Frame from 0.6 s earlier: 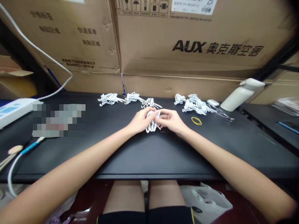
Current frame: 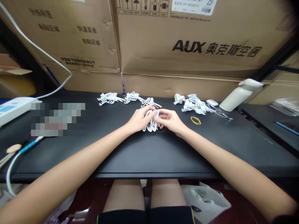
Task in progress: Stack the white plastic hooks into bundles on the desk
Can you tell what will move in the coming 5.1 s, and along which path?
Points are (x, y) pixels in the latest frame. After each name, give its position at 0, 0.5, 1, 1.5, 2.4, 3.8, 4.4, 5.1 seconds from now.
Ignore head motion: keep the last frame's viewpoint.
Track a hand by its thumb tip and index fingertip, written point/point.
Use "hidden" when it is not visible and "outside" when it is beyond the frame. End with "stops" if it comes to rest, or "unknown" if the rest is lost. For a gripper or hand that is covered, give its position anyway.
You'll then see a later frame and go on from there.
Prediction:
left hand: (157, 112)/(157, 113) (158, 112)/(157, 116) (156, 111)/(155, 115) (155, 109)/(156, 115) (153, 107)/(157, 105) (150, 100)/(158, 107) (151, 130)/(156, 118) (145, 128)/(148, 121)
right hand: (153, 120)/(152, 114) (154, 121)/(153, 117) (155, 118)/(155, 115) (154, 120)/(152, 115) (150, 123)/(149, 116) (149, 126)/(147, 117) (154, 127)/(154, 111) (156, 127)/(153, 117)

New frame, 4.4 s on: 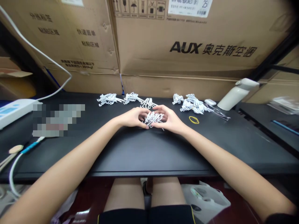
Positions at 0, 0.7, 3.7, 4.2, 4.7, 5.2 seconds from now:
left hand: (149, 130)/(155, 118) (144, 128)/(147, 121) (143, 110)/(133, 112) (143, 105)/(134, 112) (137, 105)/(136, 111) (153, 123)/(154, 113)
right hand: (152, 127)/(152, 111) (155, 127)/(152, 117) unknown

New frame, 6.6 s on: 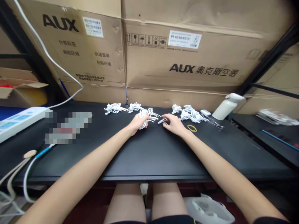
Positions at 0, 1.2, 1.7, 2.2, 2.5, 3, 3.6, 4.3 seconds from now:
bundle of white plastic hooks: (144, 119) (148, 120) (153, 122) (155, 123) (156, 123) (156, 124) (147, 121) (151, 127)
white plastic hook: (162, 121) (161, 126) (161, 127) hidden hidden hidden hidden hidden
left hand: (151, 117)/(148, 118) (156, 117)/(152, 121) (159, 119)/(155, 123) (161, 123)/(158, 124) (162, 123)/(160, 120) (162, 126)/(161, 122) (152, 111)/(152, 117) (158, 118)/(160, 123)
right hand: (164, 124)/(160, 118) (163, 121)/(157, 118) (163, 118)/(157, 120) (161, 118)/(153, 120) (163, 116)/(155, 114) (160, 116)/(154, 113) (157, 120)/(155, 120) (156, 122)/(158, 122)

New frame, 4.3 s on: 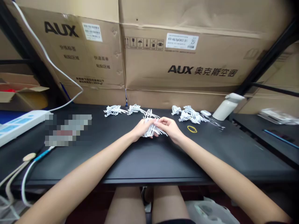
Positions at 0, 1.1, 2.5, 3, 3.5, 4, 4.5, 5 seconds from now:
bundle of white plastic hooks: (150, 128) (147, 126) (145, 126) (147, 125) (150, 126) (148, 127) (147, 124) (133, 117)
white plastic hook: hidden hidden (167, 116) (163, 117) (157, 122) hidden hidden hidden
left hand: (157, 120)/(159, 124) (154, 117)/(153, 124) (149, 115)/(149, 121) (154, 116)/(152, 121) (155, 118)/(154, 122) unknown
right hand: (154, 123)/(157, 123) (161, 116)/(160, 116) (168, 114)/(167, 117) (164, 114)/(163, 116) (156, 122)/(159, 121) (153, 126)/(154, 126) (164, 114)/(161, 115) (157, 115)/(157, 115)

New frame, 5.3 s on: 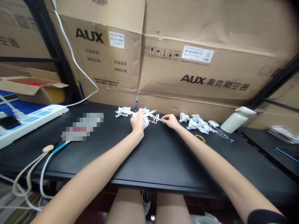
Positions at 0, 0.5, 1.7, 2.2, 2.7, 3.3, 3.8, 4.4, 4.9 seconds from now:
bundle of white plastic hooks: (143, 120) (150, 123) hidden (159, 127) (158, 128) (158, 129) (154, 126) (149, 122) (156, 128)
white plastic hook: (156, 118) (177, 114) hidden hidden hidden hidden hidden hidden hidden
white plastic hook: hidden hidden hidden hidden hidden hidden hidden (160, 119) (169, 122)
left hand: (142, 109)/(144, 113) (154, 113)/(153, 117) unknown
right hand: (161, 120)/(161, 121) (178, 117)/(179, 119) (169, 129)/(168, 131) (167, 129)/(166, 130) (165, 130)/(164, 128) (166, 131)/(163, 129) (168, 124)/(164, 123) (166, 123)/(165, 124) (175, 126)/(175, 126)

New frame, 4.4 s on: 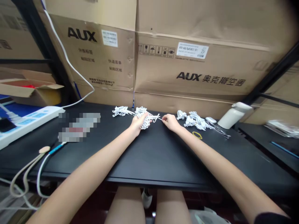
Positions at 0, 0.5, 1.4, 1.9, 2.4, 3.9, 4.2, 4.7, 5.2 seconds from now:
bundle of white plastic hooks: (145, 121) (153, 126) stops
white plastic hook: (157, 118) (165, 120) hidden hidden hidden hidden hidden hidden hidden
yellow rubber band: (197, 135) (197, 135) (197, 135) (197, 135) (197, 135) (197, 135) (198, 130) (173, 115) (175, 128)
left hand: (149, 113)/(149, 115) (161, 121)/(160, 122) (161, 122)/(160, 122) (163, 124)/(161, 124) (163, 124)/(161, 125) (162, 122)/(159, 124) stops
right hand: (163, 121)/(162, 122) (171, 124)/(171, 124) (167, 130)/(165, 131) (166, 131)/(163, 132) (160, 131)/(160, 133) (197, 136)/(201, 136) (200, 129)/(202, 130) (176, 114)/(178, 114) (168, 131)/(168, 125)

